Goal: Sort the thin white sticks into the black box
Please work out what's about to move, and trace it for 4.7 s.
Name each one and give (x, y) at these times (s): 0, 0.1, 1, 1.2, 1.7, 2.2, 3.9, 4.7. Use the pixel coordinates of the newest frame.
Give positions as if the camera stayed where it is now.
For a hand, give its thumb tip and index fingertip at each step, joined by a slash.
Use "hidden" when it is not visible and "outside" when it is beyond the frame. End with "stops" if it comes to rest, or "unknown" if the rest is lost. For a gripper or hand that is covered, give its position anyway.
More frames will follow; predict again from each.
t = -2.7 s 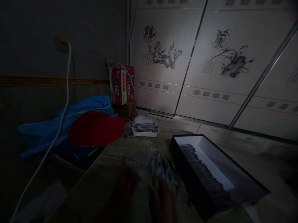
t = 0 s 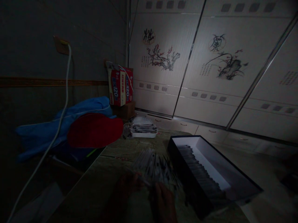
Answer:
right hand: (154, 187)/(153, 191) (154, 187)/(152, 193) (152, 187)/(150, 186) (152, 186)/(149, 192) (152, 188)/(151, 185) (151, 188)/(149, 187) (159, 185)/(159, 188) (161, 184)/(157, 190)

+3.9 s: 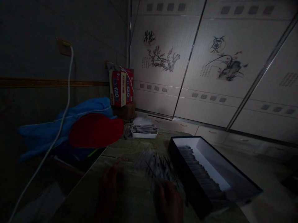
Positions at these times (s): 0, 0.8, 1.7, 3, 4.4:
thin translucent white stick: hidden hidden (191, 161) (151, 182) (144, 190)
right hand: (160, 185)/(160, 188) (161, 184)/(158, 190) (195, 171)/(189, 167) (154, 185)/(154, 186) (148, 194)/(145, 196)

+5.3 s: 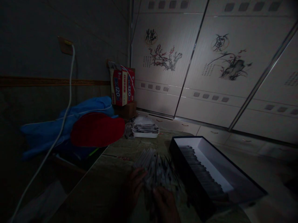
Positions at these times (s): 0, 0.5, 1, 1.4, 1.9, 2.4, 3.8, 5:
thin translucent white stick: (149, 188) (144, 185) (144, 183) (144, 183) (143, 182) (144, 183) (145, 180) (128, 171)
left hand: (140, 182)/(148, 173) (142, 171)/(143, 177) unknown
right hand: (154, 188)/(153, 202) (150, 191)/(150, 196) (151, 190)/(149, 201) (152, 192)/(150, 194) (151, 192)/(150, 188) (152, 192)/(151, 187) (155, 187)/(155, 193) (161, 185)/(159, 189)

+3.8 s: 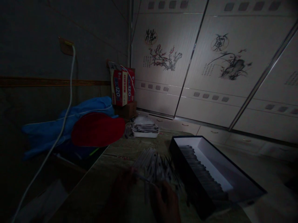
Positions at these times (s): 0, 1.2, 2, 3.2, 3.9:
thin translucent white stick: (144, 180) (128, 170) hidden hidden hidden
left hand: (135, 166)/(137, 175) (131, 167)/(131, 167) (136, 174)/(139, 170) (137, 175)/(140, 172) (139, 176)/(141, 178)
right hand: (155, 186)/(154, 192) (160, 185)/(159, 188) (168, 181)/(164, 183) unknown

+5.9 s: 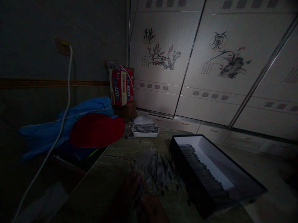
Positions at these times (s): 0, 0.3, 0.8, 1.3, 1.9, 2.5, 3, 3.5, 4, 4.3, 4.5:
thin translucent white stick: (142, 186) (140, 195) (145, 189) (149, 184) (147, 176) (143, 178) stops
left hand: (142, 175)/(142, 183) (135, 171)/(136, 176) (137, 168)/(140, 178) (142, 179)/(146, 171) (139, 173)/(140, 170) (142, 172)/(143, 177) (141, 168)/(143, 176) stops

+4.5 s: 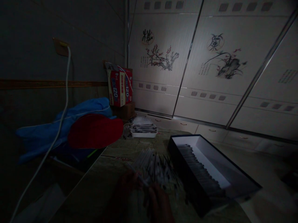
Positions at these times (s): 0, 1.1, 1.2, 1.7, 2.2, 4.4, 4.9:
thin translucent white stick: (141, 179) (141, 178) (141, 179) (137, 175) (128, 168) hidden hidden
left hand: (139, 169)/(141, 175) (138, 169)/(140, 176) (136, 168)/(138, 175) (134, 169)/(135, 175) (132, 168)/(133, 175) (130, 171)/(131, 169) (135, 175)/(136, 172)
right hand: (152, 190)/(148, 188) (152, 193)/(148, 192) (152, 189)/(151, 190) (159, 183)/(156, 181) (153, 190)/(150, 191) (185, 164)/(186, 164) (196, 157)/(195, 159)

